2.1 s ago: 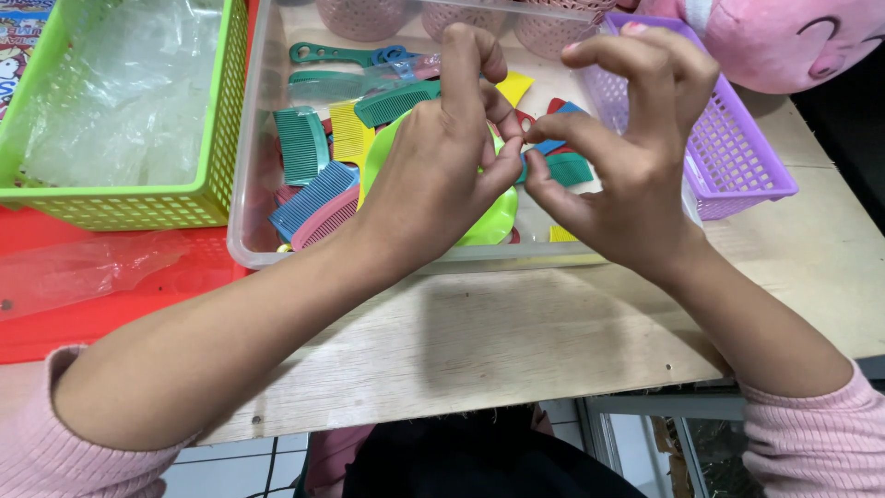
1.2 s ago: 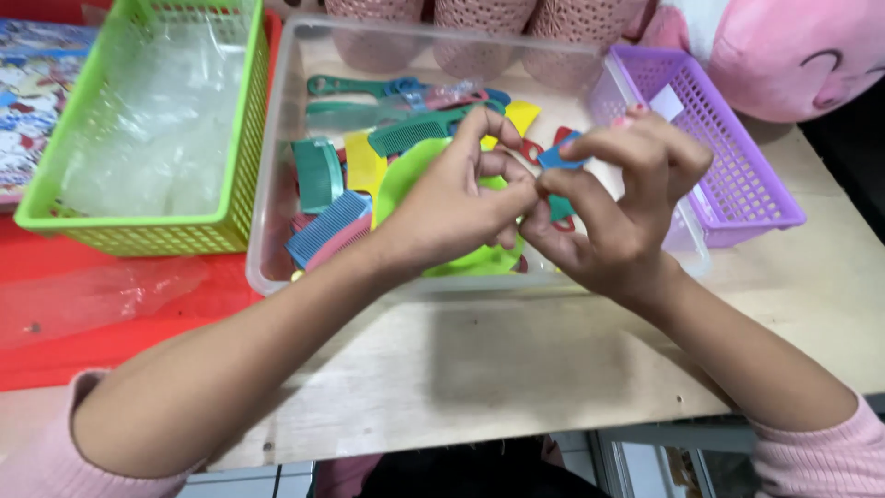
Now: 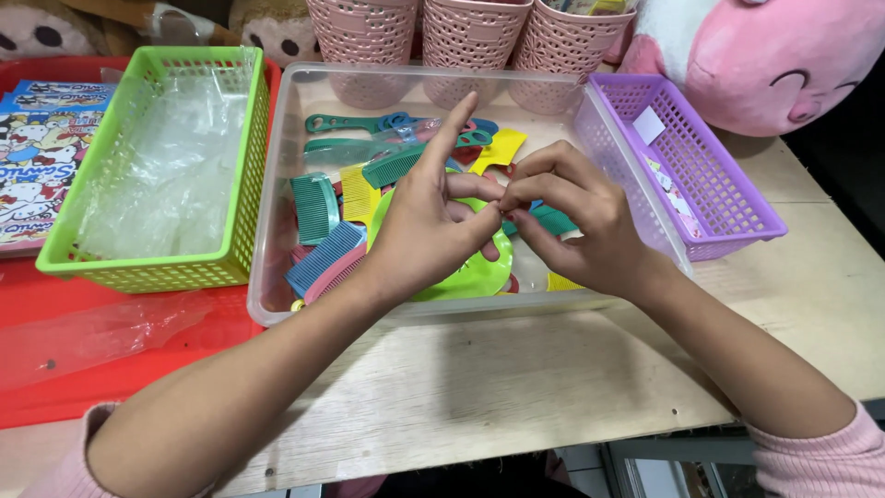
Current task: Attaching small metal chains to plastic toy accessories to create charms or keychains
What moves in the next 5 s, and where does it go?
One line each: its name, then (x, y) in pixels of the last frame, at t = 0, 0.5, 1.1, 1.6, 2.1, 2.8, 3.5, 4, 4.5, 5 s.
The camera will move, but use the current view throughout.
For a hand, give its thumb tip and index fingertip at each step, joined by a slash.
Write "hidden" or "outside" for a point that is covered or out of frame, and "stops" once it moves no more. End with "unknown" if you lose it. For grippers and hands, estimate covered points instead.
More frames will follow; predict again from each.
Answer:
small gold metal chain: (499, 206) (532, 201) (521, 215) (527, 218) (544, 200) (507, 221) (507, 215) (506, 211) (502, 199) (507, 193)
left hand: (512, 206)/(473, 98) (526, 205)/(528, 202) (517, 226)/(513, 227) (527, 225)/(511, 229) (539, 202)/(536, 201) (511, 224)/(513, 221) (514, 263)/(514, 262) (511, 216)/(496, 222) (500, 196)/(507, 209) (499, 202)/(510, 196)
right hand: (509, 206)/(507, 201) (531, 196)/(535, 193) (524, 205)/(529, 207) (529, 209)/(537, 210) (555, 193)/(560, 194) (517, 219)/(517, 213) (532, 238)/(522, 242) (524, 205)/(494, 196) (512, 201)/(498, 189) (518, 186)/(508, 189)

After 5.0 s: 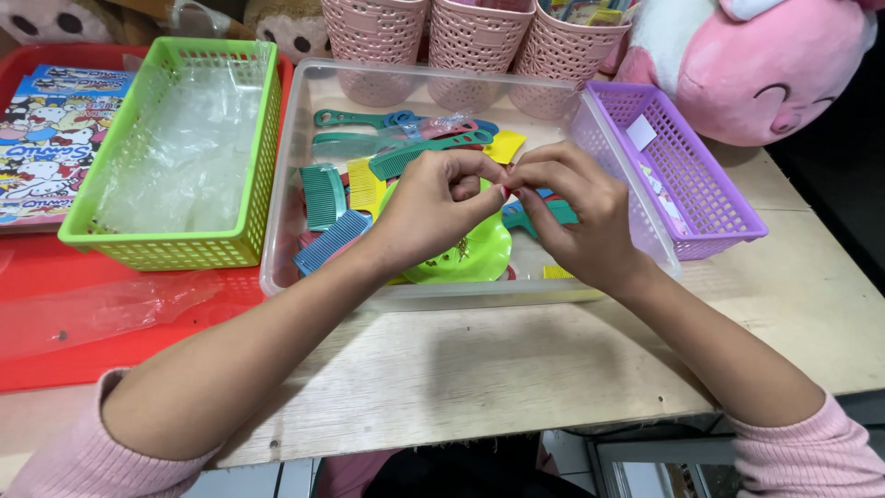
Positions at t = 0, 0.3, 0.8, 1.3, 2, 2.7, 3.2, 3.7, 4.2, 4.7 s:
small gold metal chain: (506, 187) (512, 190) (518, 195) (507, 196) (513, 194) (509, 179) (524, 194) (537, 165) (521, 187) (511, 195)
left hand: (498, 197)/(508, 191) (510, 202)/(515, 193) (513, 207)/(515, 201) (512, 199)/(516, 195) (505, 202)/(509, 198) (506, 186)/(500, 180) (515, 204)/(534, 194) (499, 171)/(512, 149) (518, 187)/(516, 194) (516, 192)/(506, 198)
right hand: (516, 180)/(507, 182) (527, 182)/(520, 184) (524, 193)/(526, 191) (510, 193)/(513, 195) (516, 192)/(523, 197) (516, 174)/(499, 182) (524, 192)/(480, 197) (543, 161)/(543, 164) (527, 176)/(526, 184) (518, 187)/(515, 194)

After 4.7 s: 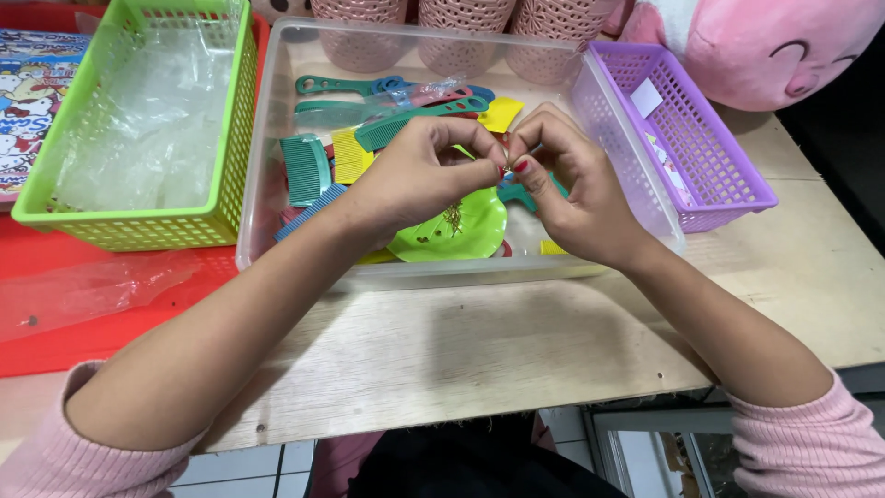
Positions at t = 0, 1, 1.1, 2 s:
small gold metal chain: (506, 167) (509, 161) (509, 162) (493, 183)
left hand: (512, 164)/(501, 171) (511, 167)/(500, 160) (515, 171)/(492, 166) (505, 185)/(479, 200)
right hand: (513, 158)/(511, 166) (509, 155)/(511, 165) (502, 163)/(510, 172) (491, 187)/(493, 194)

